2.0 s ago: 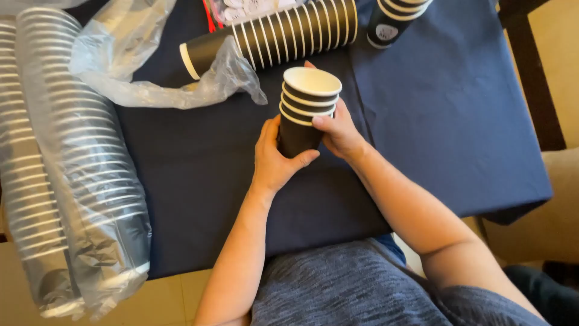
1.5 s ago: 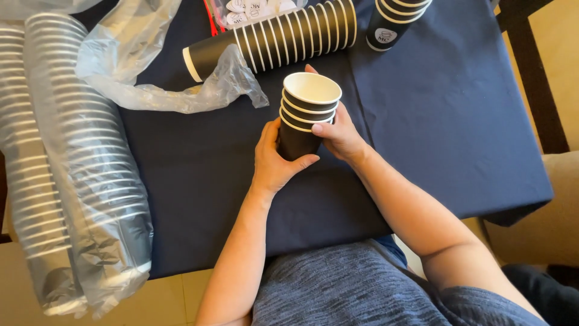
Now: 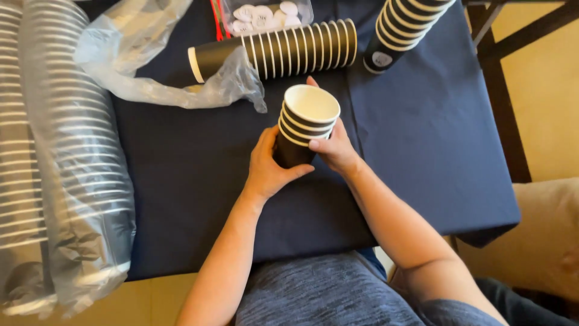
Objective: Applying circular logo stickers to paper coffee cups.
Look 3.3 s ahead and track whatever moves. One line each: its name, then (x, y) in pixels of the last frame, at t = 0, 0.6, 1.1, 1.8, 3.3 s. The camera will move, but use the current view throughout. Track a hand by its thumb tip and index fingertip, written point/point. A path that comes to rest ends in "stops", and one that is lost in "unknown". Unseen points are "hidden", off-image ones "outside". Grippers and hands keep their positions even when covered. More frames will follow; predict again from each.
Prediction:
left hand: (312, 169)/(286, 126) (312, 170)/(286, 128) (314, 170)/(287, 130) (312, 167)/(285, 129) (323, 173)/(289, 134)
right hand: (300, 142)/(307, 87) (297, 151)/(304, 90) (298, 157)/(308, 81) (297, 158)/(312, 77) (299, 152)/(315, 72)

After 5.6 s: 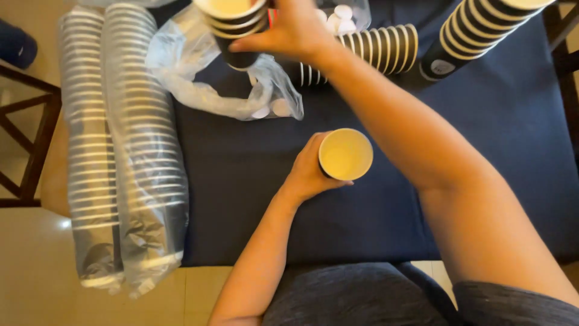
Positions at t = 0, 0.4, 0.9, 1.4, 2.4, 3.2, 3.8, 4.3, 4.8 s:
short stack of black paper cups: (237, 27) (207, 78) stops
black paper cup: (344, 156) (342, 160) (341, 148) (342, 147) (344, 143) (347, 137) stops
round white logo sticker: hidden hidden hidden hidden (332, 10) (361, 173) (352, 189) (354, 197) (357, 199)
left hand: (350, 185)/(337, 134) (348, 187)/(334, 138) (347, 177)/(335, 129) (349, 176)/(336, 127) (351, 174)/(333, 123) (364, 182)/(362, 159) (362, 191)/(361, 174) (368, 199)/(365, 183) (371, 202)/(367, 185)
right hand: (236, 44)/outside (223, 114)/(221, 78) (317, 19)/(316, 11) (314, 38)/(319, 22) (329, 5)/(339, 10) (361, 182)/(371, 183) (360, 193)/(366, 166) (369, 202)/(369, 161) (372, 205)/(372, 167)

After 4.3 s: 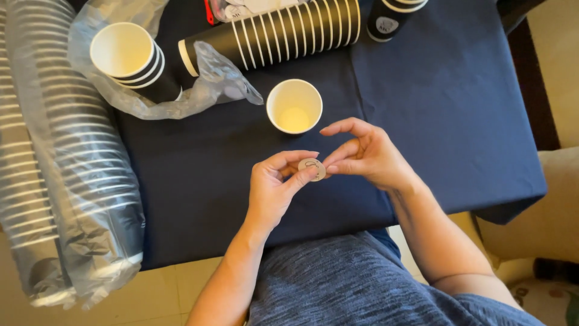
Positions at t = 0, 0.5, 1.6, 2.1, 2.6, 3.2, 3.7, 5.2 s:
round white logo sticker: (311, 169) (314, 172) (315, 174) (315, 174) (314, 174) (315, 174) (321, 181) hidden
left hand: (323, 169)/(319, 154) (326, 172)/(321, 156) (325, 175)/(321, 160) (324, 175)/(321, 159) (324, 174)/(320, 158) (325, 175)/(322, 160) (330, 182)/(328, 168) (324, 179)/(323, 178)
right hand: (327, 173)/(324, 131) (331, 176)/(327, 138) (331, 179)/(320, 125) (333, 177)/(324, 126) (334, 179)/(326, 124) (333, 177)/(322, 121) (337, 185)/(319, 131) (328, 179)/(312, 131)

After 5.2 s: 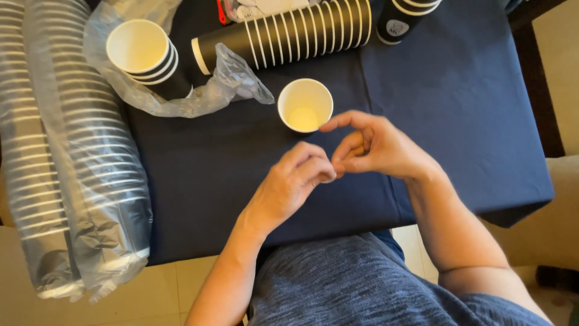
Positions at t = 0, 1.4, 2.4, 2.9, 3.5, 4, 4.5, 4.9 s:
black paper cup: (305, 107) (305, 107) (307, 108) (316, 123) (318, 131) stops
round white logo sticker: hidden (316, 158) (348, 97) (331, 134) (327, 143) stops
left hand: (334, 174)/(333, 173) (282, 180)/(311, 157) (319, 144)/(298, 89) (316, 126)/(291, 93) (299, 128)/(284, 95) (304, 131)/(285, 96) (320, 135)/(287, 95) (318, 132)/(289, 94)
right hand: (338, 174)/(322, 126) (322, 142)/(326, 139) (358, 114)/(357, 107) (338, 136)/(346, 139) (338, 144)/(342, 142) (335, 141)/(341, 141) stops

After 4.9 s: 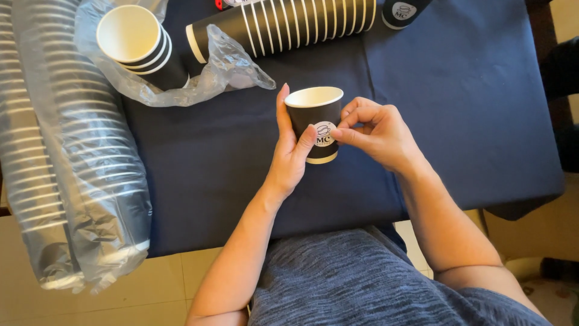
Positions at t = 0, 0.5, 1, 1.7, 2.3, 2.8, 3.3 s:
black paper cup: (316, 123) (322, 126) (320, 127) (327, 132) (328, 132) (330, 132) (324, 127)
round white logo sticker: (323, 134) (328, 138) (326, 139) (335, 142) (337, 142) (335, 144) (329, 143)
left hand: (316, 125)/(286, 86) (318, 129)/(291, 88) (311, 129)/(287, 90) (320, 133)/(297, 93) (312, 130)/(300, 96) (313, 128)/(301, 90) (299, 126)/(287, 86)
right hand: (334, 132)/(340, 131) (331, 128)/(357, 107) (330, 150)/(347, 79) (328, 169)/(334, 90) (321, 151)/(335, 99) (331, 135)/(339, 107) (338, 161)/(346, 81)

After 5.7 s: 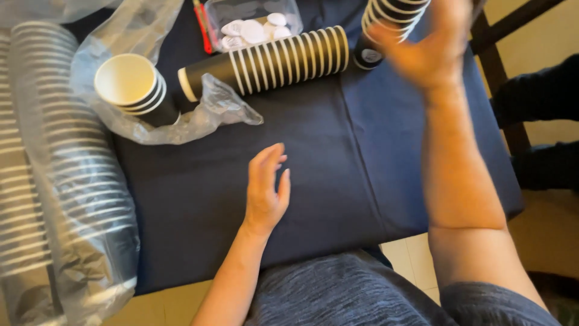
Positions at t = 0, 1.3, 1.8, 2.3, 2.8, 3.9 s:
black paper cup: (208, 78) (218, 98) (196, 117) (259, 156) (271, 147) (284, 151)
long stack of black paper cups: (289, 61) (292, 77) (293, 83) (286, 80) (279, 78) (279, 78)
left hand: (283, 170)/(281, 150) (214, 125)/(212, 80) (200, 148)/(182, 106) (243, 166)/(279, 149) (297, 171)/(259, 135) (292, 181)/(278, 133)
right hand: (372, 27)/outside (254, 117)/(232, 67) (269, 120)/(245, 74) (258, 114)/(238, 67) (260, 156)/(246, 103) (235, 28)/(251, 26)

